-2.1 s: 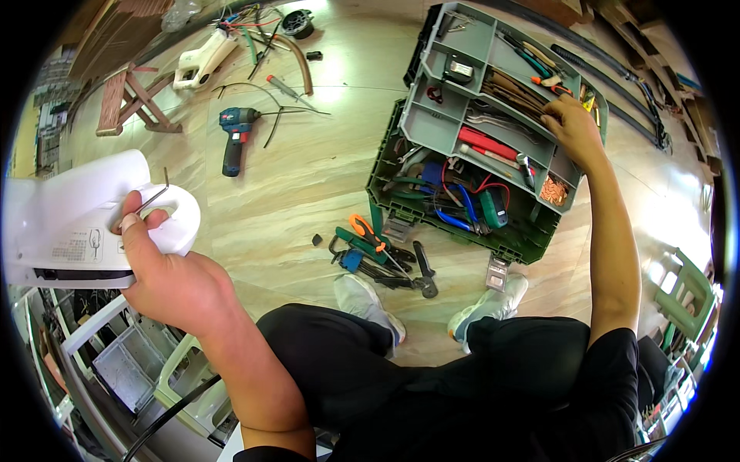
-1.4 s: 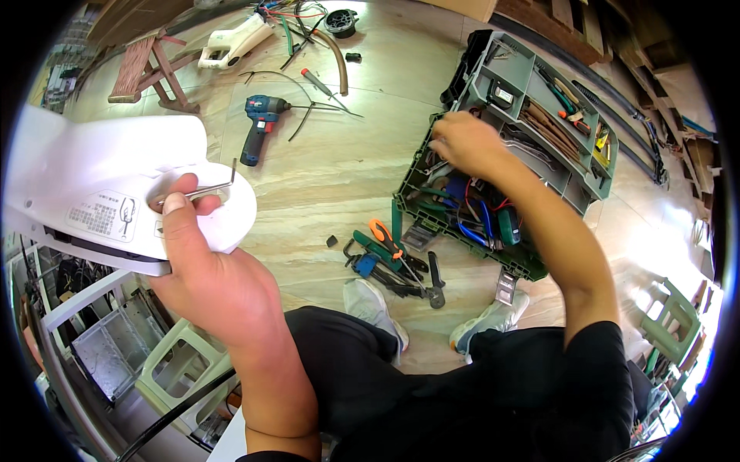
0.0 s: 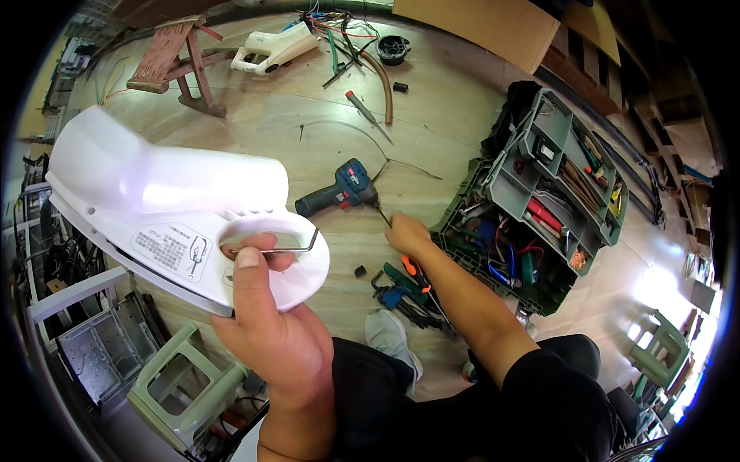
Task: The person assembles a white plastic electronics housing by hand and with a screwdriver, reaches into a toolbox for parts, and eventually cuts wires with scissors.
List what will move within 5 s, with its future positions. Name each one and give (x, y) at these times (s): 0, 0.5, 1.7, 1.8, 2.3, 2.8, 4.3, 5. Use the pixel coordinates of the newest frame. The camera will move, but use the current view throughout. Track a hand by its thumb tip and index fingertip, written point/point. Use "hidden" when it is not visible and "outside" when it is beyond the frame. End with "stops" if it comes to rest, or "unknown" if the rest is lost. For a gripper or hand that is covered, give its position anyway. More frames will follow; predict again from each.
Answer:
white plastic charging handle housing: (173, 214) (187, 207) (567, 162) (565, 158) (554, 149) (572, 153) (600, 214) (598, 215)
small metal hex key: (283, 249) (294, 248) (579, 247) (577, 242) (572, 237) (633, 231) (637, 250) (631, 245)
thin black branched cable ties: (387, 161) (395, 192) (402, 183) stops
left hand: (241, 256)/(241, 231) (253, 251)/(252, 222) (571, 236)/(572, 227) (570, 230)/(570, 221) (561, 219)/(563, 212) (559, 234)/(546, 225) (563, 268)/(570, 256) (565, 261)/(569, 255)
right hand: (394, 227)/(397, 227) (372, 208)/(379, 208) (584, 273)/(595, 255) (582, 271)/(593, 254) (578, 263)/(581, 247) (640, 253)/(647, 243) (643, 260)/(640, 251) (642, 249)/(632, 244)

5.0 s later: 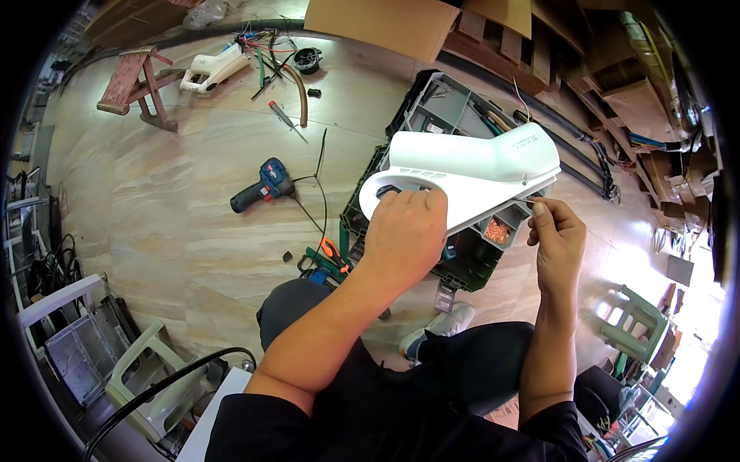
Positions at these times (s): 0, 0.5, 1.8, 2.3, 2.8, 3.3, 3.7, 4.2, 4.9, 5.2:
white plastic charging handle housing: (465, 173) (461, 176) (199, 149) (157, 174) (154, 164) (150, 160) (150, 161) (162, 155) (173, 136) (173, 134)
small metal hex key: (524, 202) (535, 199) hidden (301, 178) hidden hidden hidden hidden hidden hidden
blue cordless impact driver: (267, 184) (267, 184) (267, 184) (267, 184) (267, 184) (264, 179) (263, 177) (273, 180) (313, 206) (311, 204)
left hand: (434, 221)/(432, 214) (441, 225)/(435, 212) (233, 166)/(231, 167) (177, 188)/(183, 182) (175, 186)/(181, 180) (174, 191)/(181, 185) (175, 192)/(183, 185) (183, 188)/(193, 182) (193, 166)/(206, 165) (196, 162)/(208, 161)
right hand: (537, 204)/(529, 202) (543, 219)/(544, 188) (401, 151)/(388, 154) (313, 180)/(305, 177) (303, 193)/(307, 191) (288, 193)/(299, 197) (285, 187)/(298, 193) (299, 190)/(309, 192) (349, 202)/(353, 206) (344, 206)/(350, 203)

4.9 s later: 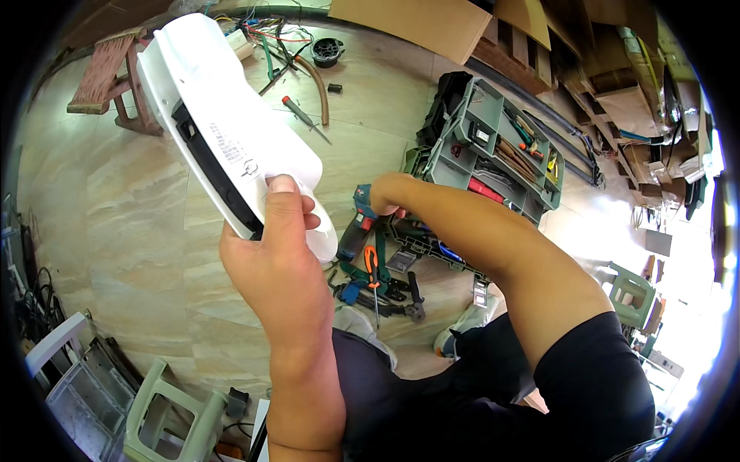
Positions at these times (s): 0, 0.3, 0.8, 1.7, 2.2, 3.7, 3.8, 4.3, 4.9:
white plastic charging handle housing: (229, 127) (224, 124) (223, 126) (254, 110) (269, 103) (264, 105) (323, 89) (281, 157) (327, 212)
blue cordless impact driver: (361, 217) (352, 216) (354, 213) (358, 204) (364, 200) (376, 216) (378, 219) (360, 239) (356, 237)
left hand: (279, 178)/(286, 176) (282, 172)/(288, 170) (278, 172)/(287, 173) (299, 152)/(307, 154) (310, 147)/(316, 151) (317, 175)/(310, 172) (367, 180)/(364, 177) (310, 207)/(286, 208) (357, 252)/(328, 245)
right hand: (388, 209)/(389, 213) (383, 213)/(385, 210) (382, 207)/(380, 204) (378, 219)/(376, 212) (378, 217)/(377, 213) (388, 224)/(385, 219) (389, 223)/(387, 218) (377, 240)/(377, 236) (365, 227)/(367, 245)

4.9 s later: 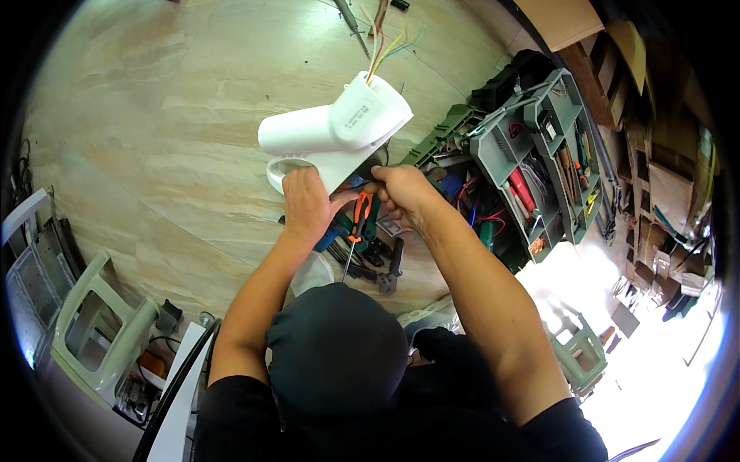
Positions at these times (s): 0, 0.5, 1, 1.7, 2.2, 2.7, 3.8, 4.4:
white plastic charging handle housing: (335, 133) (334, 124) (350, 119) (350, 118) (355, 118) (284, 73) hidden hidden
blue cordless impact driver: (363, 176) (358, 162) (357, 168) (352, 173) (356, 168) (348, 166) hidden hidden
left hand: (352, 193)/(321, 173) (350, 181)/(320, 161) (359, 177)/(335, 156) (362, 173)/(339, 159) (364, 175)/(341, 159) (299, 159)/(269, 147) unknown
right hand: (374, 167)/(368, 189) (371, 157)/(364, 177) (378, 152)/(371, 175) (377, 154)/(375, 173) (378, 153)/(372, 177) (455, 160)/(454, 176) unknown

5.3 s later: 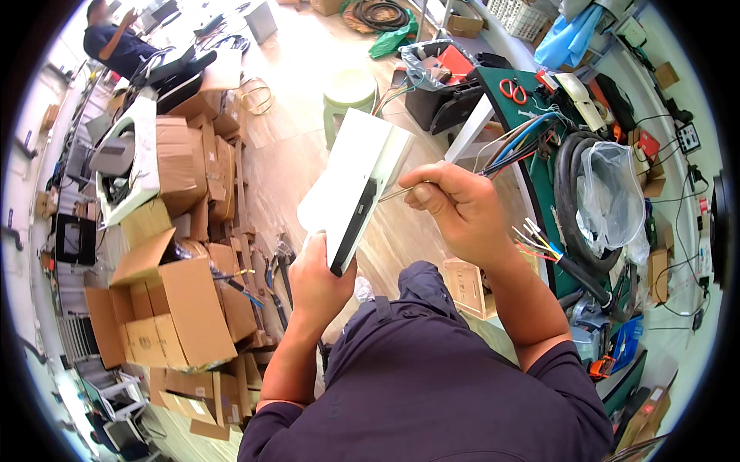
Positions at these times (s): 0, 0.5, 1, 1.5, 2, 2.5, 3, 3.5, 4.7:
white plastic charging handle housing: (353, 185) (366, 82) (355, 47) (344, 40) (308, 23) (302, 25) (293, 53) (303, 74) (508, 141)
small metal hex key: (398, 192) (385, 100) (375, 47) (369, 16) (324, 31) (315, 51) hidden hidden hidden
long brown screwdriver bit: hidden hidden hidden hidden hidden outside outside (275, 17) (591, 120)
left hand: (350, 255)/(334, 241) (357, 131)/(345, 113) (349, 83)/(336, 73) (330, 69)/(322, 62) (314, 39)/(320, 47) (295, 41)/(308, 44) (299, 79)/(300, 80) (298, 98)/(298, 96) (472, 161)/(477, 154)
right hand: (418, 191)/(409, 182) (409, 68)/(401, 59) (397, 36)/(385, 14) (384, 22)/(379, 3) (331, 37)/(332, 29) (316, 62)/(312, 52) outside (278, 6)/(278, 1) (588, 113)/(572, 113)

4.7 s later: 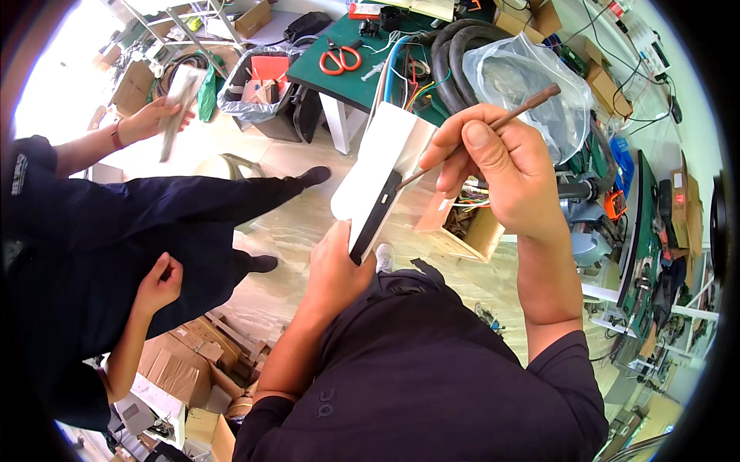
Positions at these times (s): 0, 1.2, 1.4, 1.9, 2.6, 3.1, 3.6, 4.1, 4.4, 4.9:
white plastic charging handle housing: (377, 179) (435, 162) (431, 159) (436, 158) (433, 164) (434, 162) (413, 194) (406, 192) (405, 196) (406, 200)
long brown screwdriver bit: (480, 135) (550, 145) (546, 146) (569, 141) (560, 151) (592, 156) (578, 207) (550, 195) (533, 203) (525, 213)
left hand: (360, 246)/(358, 234) (415, 237)/(403, 209) (413, 233)/(400, 207) (413, 233)/(402, 205) (405, 231)/(403, 214) (406, 230)/(402, 206) (384, 255)/(375, 230) stops
right hand: (467, 123)/(437, 138) (502, 154)/(503, 163) (499, 152)/(500, 161) (572, 139)/(554, 116) (548, 142)/(544, 139) (602, 165)/(603, 118) (585, 227)/(585, 214) (559, 228)/(553, 211) (547, 234)/(547, 229) (534, 238)/(527, 231)

